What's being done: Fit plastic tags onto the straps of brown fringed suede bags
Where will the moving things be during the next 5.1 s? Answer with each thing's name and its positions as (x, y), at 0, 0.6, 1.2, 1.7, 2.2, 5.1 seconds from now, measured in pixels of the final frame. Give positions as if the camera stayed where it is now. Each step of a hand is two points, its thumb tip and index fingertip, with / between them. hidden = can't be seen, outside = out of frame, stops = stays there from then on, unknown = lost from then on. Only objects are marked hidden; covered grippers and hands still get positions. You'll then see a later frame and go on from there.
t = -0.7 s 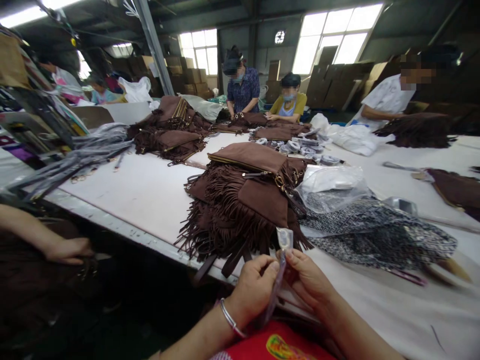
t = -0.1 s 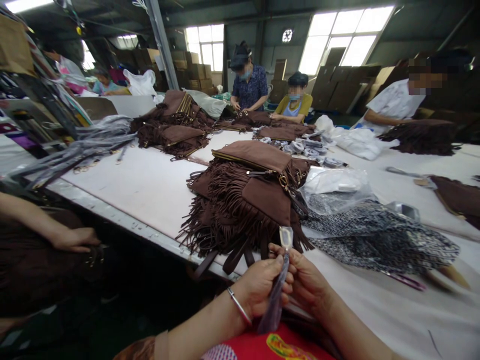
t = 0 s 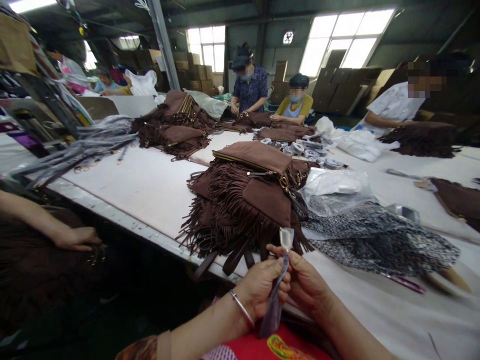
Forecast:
long clear plastic strap sleeve: (280, 282) (298, 281) (280, 277) (239, 265) (253, 253) (253, 253)
left hand: (287, 258)/(289, 267) (289, 273)/(287, 281) (288, 221)/(282, 233) (261, 227)/(253, 238) (297, 242)/(296, 247) (290, 244)/(284, 246)
right hand: (284, 253)/(274, 249) (294, 256)/(292, 263) (301, 244)/(293, 239) (283, 251)/(285, 267) (292, 263)/(286, 261) (337, 190)/(338, 191)

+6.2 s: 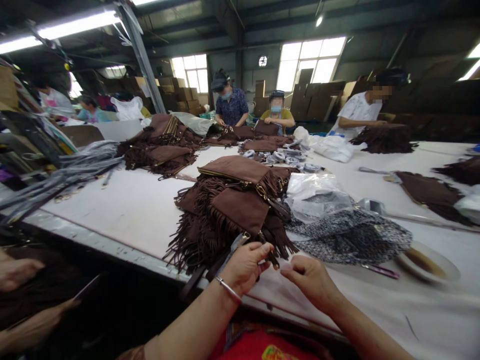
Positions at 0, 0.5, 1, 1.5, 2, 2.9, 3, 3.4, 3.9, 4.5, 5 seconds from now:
short clear plastic sleeve: (284, 265) (283, 271) (285, 272) (280, 267) (286, 271) (285, 271) (285, 271) (284, 270) (266, 250) stops
left hand: (271, 246)/(271, 251) (275, 248)/(272, 255) (272, 247)/(272, 252) (272, 248)/(271, 254) (270, 246)/(272, 250) (273, 246)/(272, 252) (273, 247)/(273, 251) (274, 247)/(272, 251) (263, 251)/(268, 252) (267, 256)/(271, 260) (268, 261)/(268, 266)
right hand: (282, 269)/(294, 283) (281, 275)/(288, 287) (282, 278)/(291, 291) (279, 272)/(287, 283) (284, 280)/(289, 290) (283, 280)/(285, 286) (283, 280)/(285, 287) (282, 277)/(282, 283) (268, 245)/(270, 258) (269, 244)/(271, 258) (269, 254)/(270, 262)

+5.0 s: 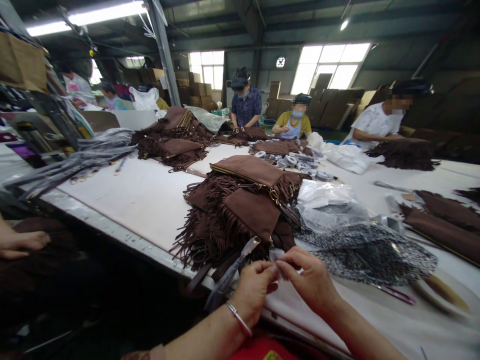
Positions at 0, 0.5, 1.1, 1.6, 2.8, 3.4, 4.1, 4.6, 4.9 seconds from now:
left hand: (280, 267)/(278, 272) (274, 264)/(271, 271) (272, 245)/(280, 252) (275, 244)/(278, 247) (270, 243)/(274, 247) (275, 245)/(276, 247) (275, 247)/(278, 251) stops
right hand: (281, 261)/(282, 269) (275, 258)/(276, 268) (278, 245)/(275, 254) (284, 244)/(274, 240) (280, 238)/(279, 247) (280, 237)/(279, 245) (275, 244)/(275, 252) (273, 260)/(263, 253) (281, 244)/(265, 251)

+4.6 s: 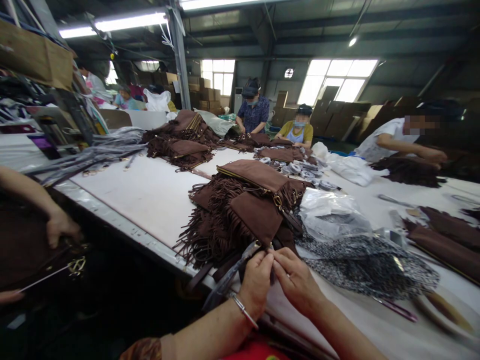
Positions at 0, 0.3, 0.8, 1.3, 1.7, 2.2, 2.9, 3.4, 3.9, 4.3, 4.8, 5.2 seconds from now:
short clear plastic sleeve: (272, 261) (274, 259) (269, 256) (270, 257) (269, 257) (270, 256) (271, 250) (271, 250) (270, 254) stops
left hand: (274, 255)/(280, 258) (277, 253)/(279, 257) (272, 253)/(276, 251) (270, 261)/(278, 252) (268, 260)/(272, 255) (275, 251)/(270, 261) (276, 251)/(271, 254) (277, 252)/(271, 255) stops
right hand: (275, 262)/(265, 255) (284, 247)/(267, 254) (270, 249)/(269, 253) (271, 252)/(274, 258) (271, 246)/(275, 259) (273, 250)/(270, 257) (451, 270)/(442, 275) (414, 264)/(413, 271) unknown

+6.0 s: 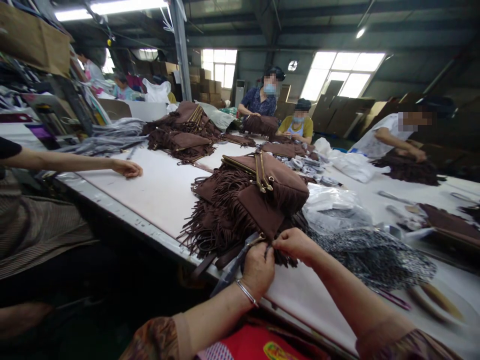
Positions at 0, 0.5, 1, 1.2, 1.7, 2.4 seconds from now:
short clear plastic sleeve: (270, 246) (273, 246) (276, 247) (276, 249) (280, 251) (280, 250)
left hand: (271, 249)/(276, 250) (274, 245)/(277, 251) (276, 246)/(275, 253) (275, 248)/(276, 254) (283, 243)/(283, 258) (285, 249)/(286, 266)
right hand: (273, 243)/(280, 252) (282, 248)/(276, 251) (277, 248)/(271, 248) (275, 248)/(272, 250) (281, 244)/(280, 253) (292, 244)/(284, 253)

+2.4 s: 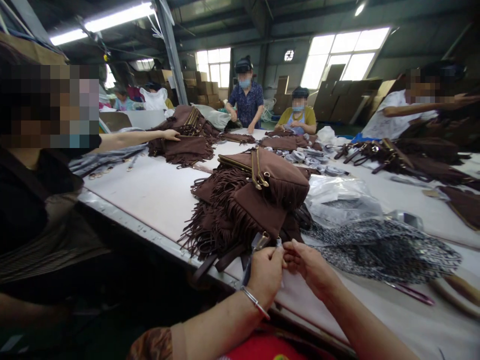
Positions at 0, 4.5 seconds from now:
large brown fringed suede bag: (281, 178) (275, 193)
left hand: (284, 246)/(286, 265) (254, 180)/(262, 181)

